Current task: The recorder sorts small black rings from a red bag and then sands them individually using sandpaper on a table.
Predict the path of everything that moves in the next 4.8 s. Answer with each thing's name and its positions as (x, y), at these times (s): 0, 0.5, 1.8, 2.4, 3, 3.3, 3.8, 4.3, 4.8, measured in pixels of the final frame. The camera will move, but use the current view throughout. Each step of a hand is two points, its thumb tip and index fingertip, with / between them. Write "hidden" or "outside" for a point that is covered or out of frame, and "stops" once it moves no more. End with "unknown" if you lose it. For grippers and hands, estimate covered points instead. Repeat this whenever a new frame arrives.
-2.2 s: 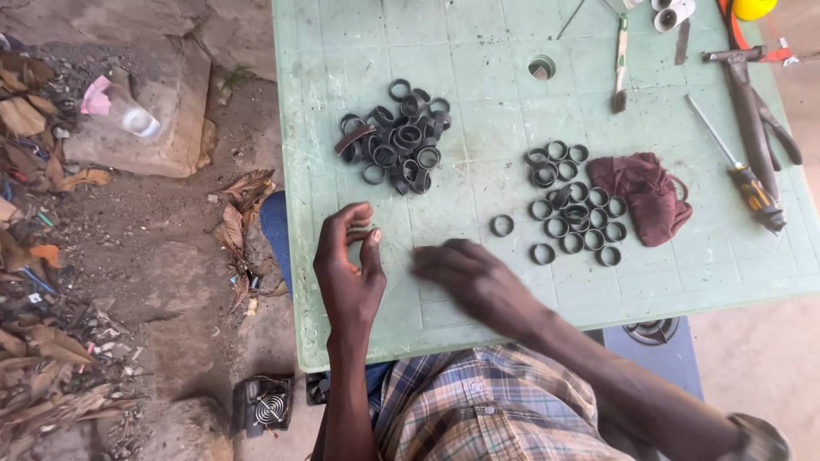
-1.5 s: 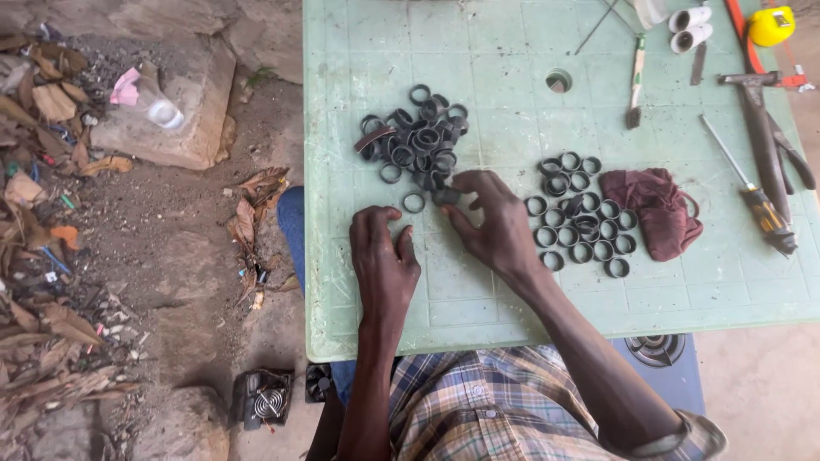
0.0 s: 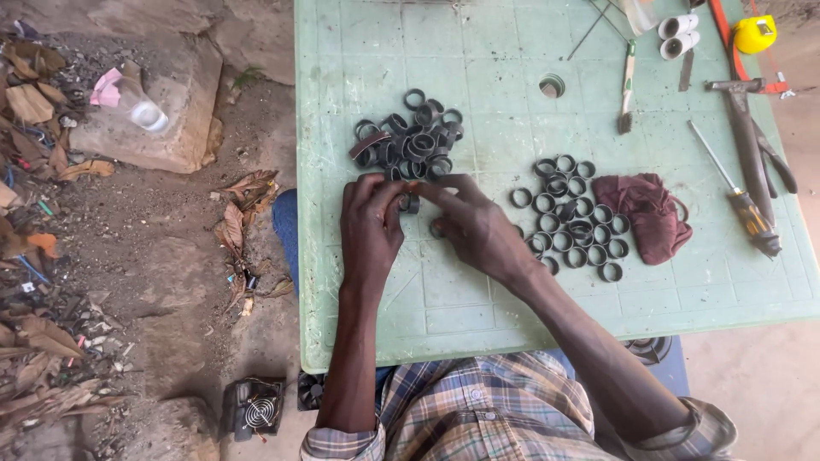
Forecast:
small black ring: (438, 227) (434, 224) (524, 226) (524, 226) (524, 226) hidden hidden hidden hidden
small black ring: hidden hidden hidden (490, 213) (503, 203) stops
left hand: (397, 203)/(405, 184) (396, 203)/(404, 180) (393, 199)/(400, 175) (427, 223)/(420, 187) (404, 206)/(397, 190) (407, 202)/(402, 186) (418, 161)/(428, 138) (413, 162)/(422, 134) (399, 153)/(405, 125)
right hand: (438, 225)/(417, 190) (448, 249)/(437, 230) (413, 214)/(418, 197) (487, 209)/(484, 198) (441, 241)/(426, 229) (489, 249)/(479, 244) (463, 179)/(459, 161) (461, 257)/(454, 248) (429, 169)/(420, 145)

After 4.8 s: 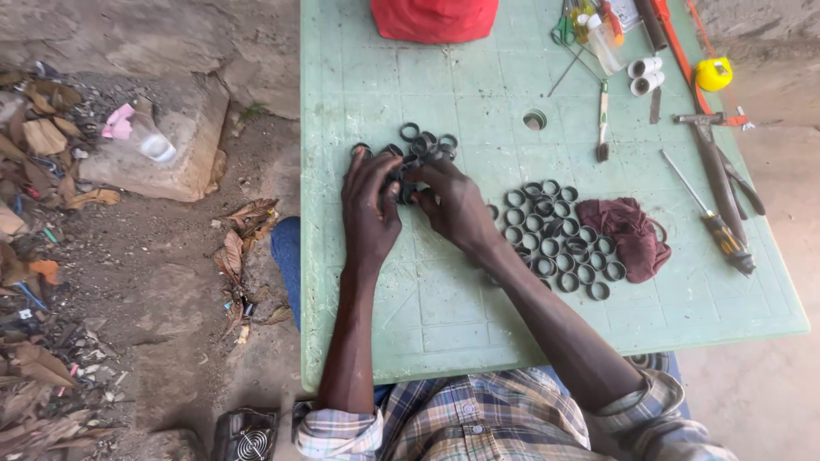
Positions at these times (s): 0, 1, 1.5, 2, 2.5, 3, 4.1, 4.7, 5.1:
small black ring: hidden hidden hidden hidden (441, 176) (431, 224) hidden hidden hidden
left hand: (394, 183)/(398, 158) (375, 189)/(382, 166) (366, 182)/(360, 160) (392, 188)/(381, 162) (384, 185)/(371, 162) (378, 186)/(365, 164) (378, 198)/(370, 176) (572, 262)/(558, 214) (434, 266)/(421, 238)
right hand: (421, 197)/(413, 175) (468, 267)/(469, 255) (425, 270)/(421, 265) (480, 196)/(485, 173) (449, 173)/(453, 145) (449, 209)/(441, 189) (575, 220)/(571, 205) (579, 269)/(589, 239) (612, 253)/(613, 236)

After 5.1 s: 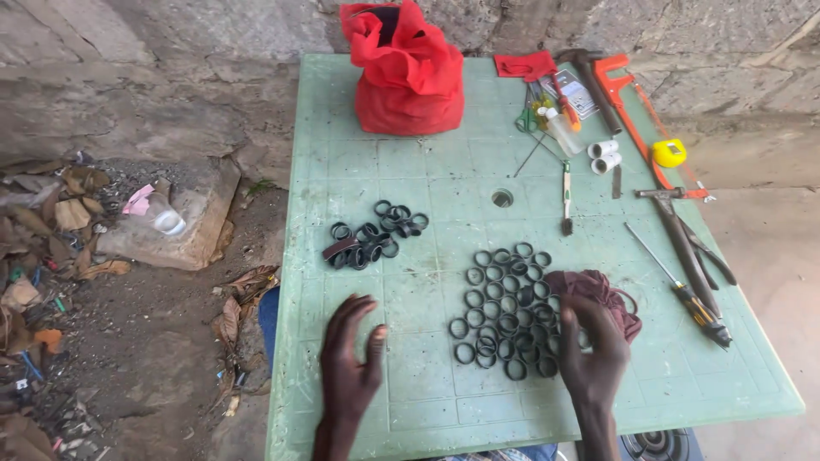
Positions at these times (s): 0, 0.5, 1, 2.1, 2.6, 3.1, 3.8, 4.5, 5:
left hand: (389, 327)/(379, 303) (319, 323)/(336, 313) (328, 317)/(343, 313) (314, 320)/(337, 317) (313, 322)/(336, 320) (310, 326)/(329, 323) (310, 322)/(331, 320) (298, 326)/(322, 322) (299, 326)/(324, 324)
right hand: (556, 308)/(557, 292) (408, 240)/(405, 226) (422, 241)/(414, 229) (408, 267)/(406, 260) (366, 265)/(352, 237) (404, 254)/(399, 235) (344, 278)/(347, 247) (370, 312)/(348, 293) (331, 300)/(319, 280)

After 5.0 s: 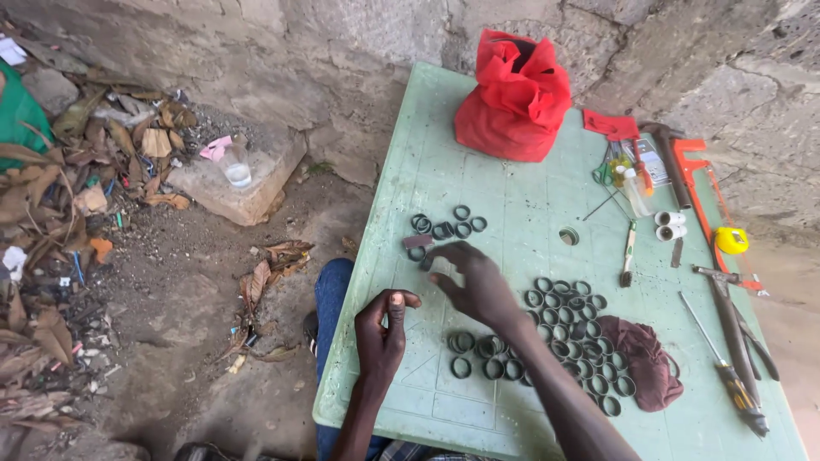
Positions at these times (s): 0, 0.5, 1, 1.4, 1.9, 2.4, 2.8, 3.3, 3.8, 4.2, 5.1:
small black ring: hidden hidden (428, 217) (428, 217) (428, 217) (428, 217) (428, 217) (428, 217) (458, 229) hidden hidden
left hand: (397, 293)/(413, 301) (399, 293)/(416, 302) (398, 293)/(415, 302) (407, 294)/(422, 302) (404, 289)/(421, 300) (408, 287)/(424, 295) (411, 287)/(426, 295) (404, 286)/(420, 295) (421, 286)/(433, 292) (460, 322)/(451, 299) (538, 357)/(521, 307)
right hand: (432, 282)/(427, 259) (478, 294)/(473, 285) (458, 277)/(459, 281) (491, 251)/(487, 234) (515, 308)/(504, 293) (473, 210)/(463, 190) (465, 217)/(455, 205) (484, 278)/(479, 268) (461, 255)/(450, 231) (602, 350)/(606, 322) (622, 344)/(631, 316)

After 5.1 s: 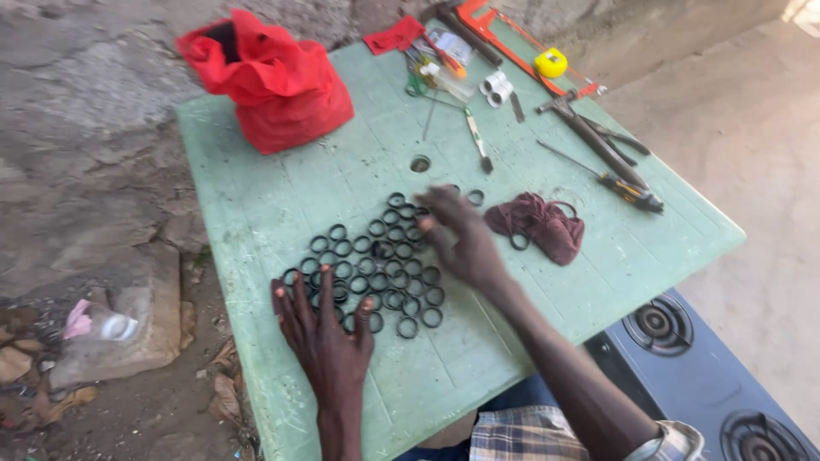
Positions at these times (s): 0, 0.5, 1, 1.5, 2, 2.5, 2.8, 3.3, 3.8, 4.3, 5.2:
red fabric bag: (279, 87) (279, 87) (279, 87) (279, 87) (279, 87) (279, 87) (251, 100) (257, 117) (249, 119) (252, 115) (250, 159)
left hand: (368, 299)/(329, 270) (372, 291)/(332, 260) (382, 298)/(351, 258) (372, 287)/(341, 243) (382, 300)/(337, 259) (126, 115)/(71, 119) (154, 95)/(139, 95) (191, 150)/(186, 147) (176, 154)/(169, 147) (160, 159)/(160, 156) (182, 152)/(187, 152)
right hand: (419, 235)/(415, 205) (371, 257)/(362, 226) (378, 239)/(369, 213) (379, 229)/(370, 201) (387, 229)/(379, 207) (233, 80)/(230, 78) (231, 86)/(186, 62) (272, 120)/(262, 110) (260, 102)/(255, 94) (204, 33)/(193, 28) (247, 122)/(220, 115)

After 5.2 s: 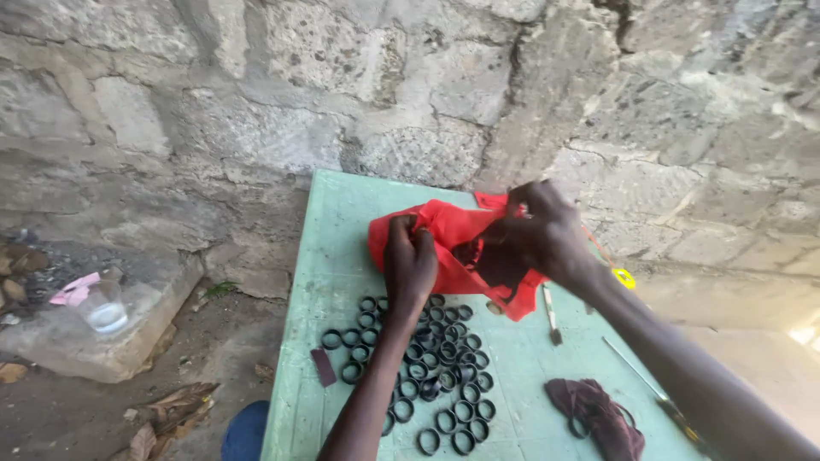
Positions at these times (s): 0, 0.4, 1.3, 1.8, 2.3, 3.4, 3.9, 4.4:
red fabric bag: (451, 252) (474, 256) (475, 248) (479, 201) (472, 163) (578, 268) stops
large sandpaper sheet with blue back: hidden hidden (722, 164) (615, 457) outside outside outside outside
left hand: (419, 226)/(415, 226) (429, 220)/(423, 222) (406, 212)/(403, 225) (466, 128)/(456, 127) (433, 129)/(433, 122) outside outside outside
right hand: (497, 234)/(486, 222) (513, 256)/(512, 242) (747, 219)/(780, 234) outside outside outside outside outside

